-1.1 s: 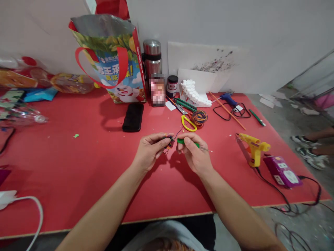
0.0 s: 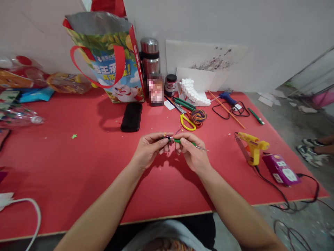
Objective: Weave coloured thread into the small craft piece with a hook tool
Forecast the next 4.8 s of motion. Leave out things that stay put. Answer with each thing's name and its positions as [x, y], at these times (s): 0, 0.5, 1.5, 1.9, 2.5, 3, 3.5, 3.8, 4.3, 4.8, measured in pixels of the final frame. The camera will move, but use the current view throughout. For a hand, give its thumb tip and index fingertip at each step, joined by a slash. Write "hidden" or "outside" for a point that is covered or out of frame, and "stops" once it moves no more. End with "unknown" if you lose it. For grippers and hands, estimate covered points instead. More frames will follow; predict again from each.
left hand: [172, 141]/[172, 134] [171, 141]/[172, 135] [172, 142]/[172, 137] [172, 141]/[172, 136] [172, 142]/[171, 137] [172, 141]/[172, 137] [173, 142]/[172, 137] [173, 140]/[172, 130] [171, 137]/[168, 124] [174, 140]/[175, 130]

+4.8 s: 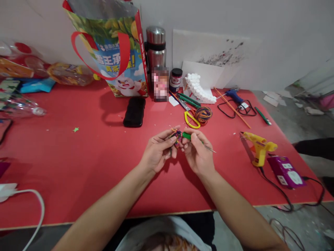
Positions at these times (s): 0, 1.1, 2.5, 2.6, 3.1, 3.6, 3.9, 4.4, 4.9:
left hand: [179, 138]/[180, 128] [175, 136]/[172, 124] [177, 138]/[171, 119] [177, 137]/[170, 120] [176, 136]/[168, 117] [178, 137]/[173, 119] [179, 137]/[171, 117] stops
right hand: [192, 134]/[186, 132] [187, 136]/[182, 131] [190, 136]/[184, 133] [188, 138]/[182, 133] [186, 139]/[180, 134] [187, 140]/[181, 134] [185, 140]/[179, 133] stops

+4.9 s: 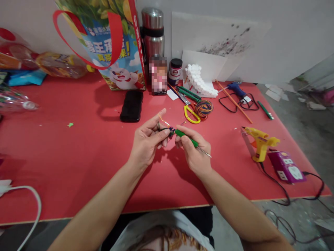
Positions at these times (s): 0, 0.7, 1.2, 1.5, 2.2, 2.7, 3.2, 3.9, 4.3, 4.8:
green-handled crochet hook: [187, 138] [188, 139] [188, 141] [188, 143] [188, 141] [191, 145] [192, 146] [195, 148] stops
right hand: [183, 137]/[179, 127] [184, 138]/[179, 128] [184, 138]/[178, 129] [181, 138]/[176, 131] [180, 141]/[177, 130] [182, 142]/[177, 135] [183, 142]/[177, 135] [183, 145]/[178, 139] [179, 146]/[177, 137] [181, 145]/[175, 140]

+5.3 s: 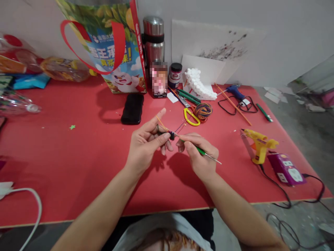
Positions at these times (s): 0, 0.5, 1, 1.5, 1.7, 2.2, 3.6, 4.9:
green-handled crochet hook: [195, 147] [195, 147] [192, 150] [195, 144] [193, 143] [187, 151] [193, 150] [197, 150]
small multicoloured crochet piece: [172, 136] [171, 136] [174, 140] [174, 140] [175, 141] [177, 141] [167, 138] [165, 141]
left hand: [172, 135]/[167, 109] [171, 134]/[164, 107] [175, 138]/[164, 108] [175, 138]/[166, 109] [176, 139]/[166, 109] [179, 138]/[166, 110] [167, 135]/[161, 107] [166, 135]/[163, 109]
right hand: [185, 143]/[181, 138] [187, 142]/[183, 138] [185, 146]/[181, 138] [190, 138]/[184, 138] [189, 135]/[183, 137] [182, 147]/[179, 137] [182, 145]/[176, 140] [184, 145]/[179, 142]

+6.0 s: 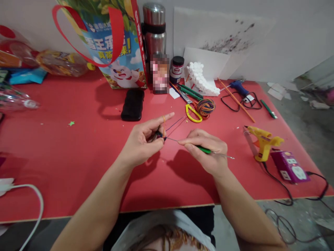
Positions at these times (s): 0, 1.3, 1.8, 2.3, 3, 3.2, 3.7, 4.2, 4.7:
green-handled crochet hook: [200, 149] [199, 154] [199, 153] [197, 153] [200, 156] [205, 153] [205, 153] [203, 152] [199, 156]
small multicoloured crochet piece: [162, 139] [171, 138] [170, 137] [168, 138] [162, 141] [169, 142] [172, 142] [171, 141] [165, 145]
left hand: [167, 142]/[175, 114] [172, 136]/[170, 109] [172, 136]/[169, 108] [170, 137]/[170, 109] [167, 144]/[177, 119] [170, 140]/[174, 115] [173, 140]/[174, 115] [172, 140]/[172, 111] [168, 142]/[174, 115]
right hand: [186, 145]/[179, 142] [187, 149]/[180, 143] [187, 149]/[181, 142] [186, 151]/[180, 145] [188, 155]/[181, 154] [192, 151]/[185, 150] [193, 150]/[187, 149] [191, 151]/[184, 150] [189, 154]/[181, 154]

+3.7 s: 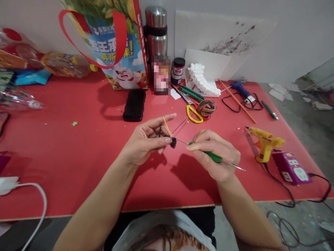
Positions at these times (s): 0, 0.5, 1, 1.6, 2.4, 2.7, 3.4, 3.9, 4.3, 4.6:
green-handled crochet hook: [206, 153] [204, 153] [200, 156] [204, 151] [202, 150] [198, 153] [195, 155] [199, 151] [189, 154] [197, 152]
small multicoloured crochet piece: [173, 142] [172, 142] [166, 145] [172, 142] [173, 140] [174, 140] [180, 144] [173, 139] [177, 140] [178, 146]
left hand: [174, 140]/[175, 116] [173, 140]/[173, 112] [169, 142]/[175, 116] [171, 140]/[173, 112] [173, 139]/[173, 112] [175, 139]/[170, 106] [183, 140]/[177, 110] [173, 135]/[165, 102] [181, 138]/[169, 107] [180, 143]/[178, 111]
right hand: [194, 150]/[188, 149] [192, 151]/[185, 150] [190, 154]/[182, 154] [193, 150]/[186, 148] [190, 149]/[184, 142] [187, 149]/[181, 141] [185, 151]/[180, 141] [188, 149]/[185, 138] [181, 147]/[176, 138] [184, 148]/[177, 143]

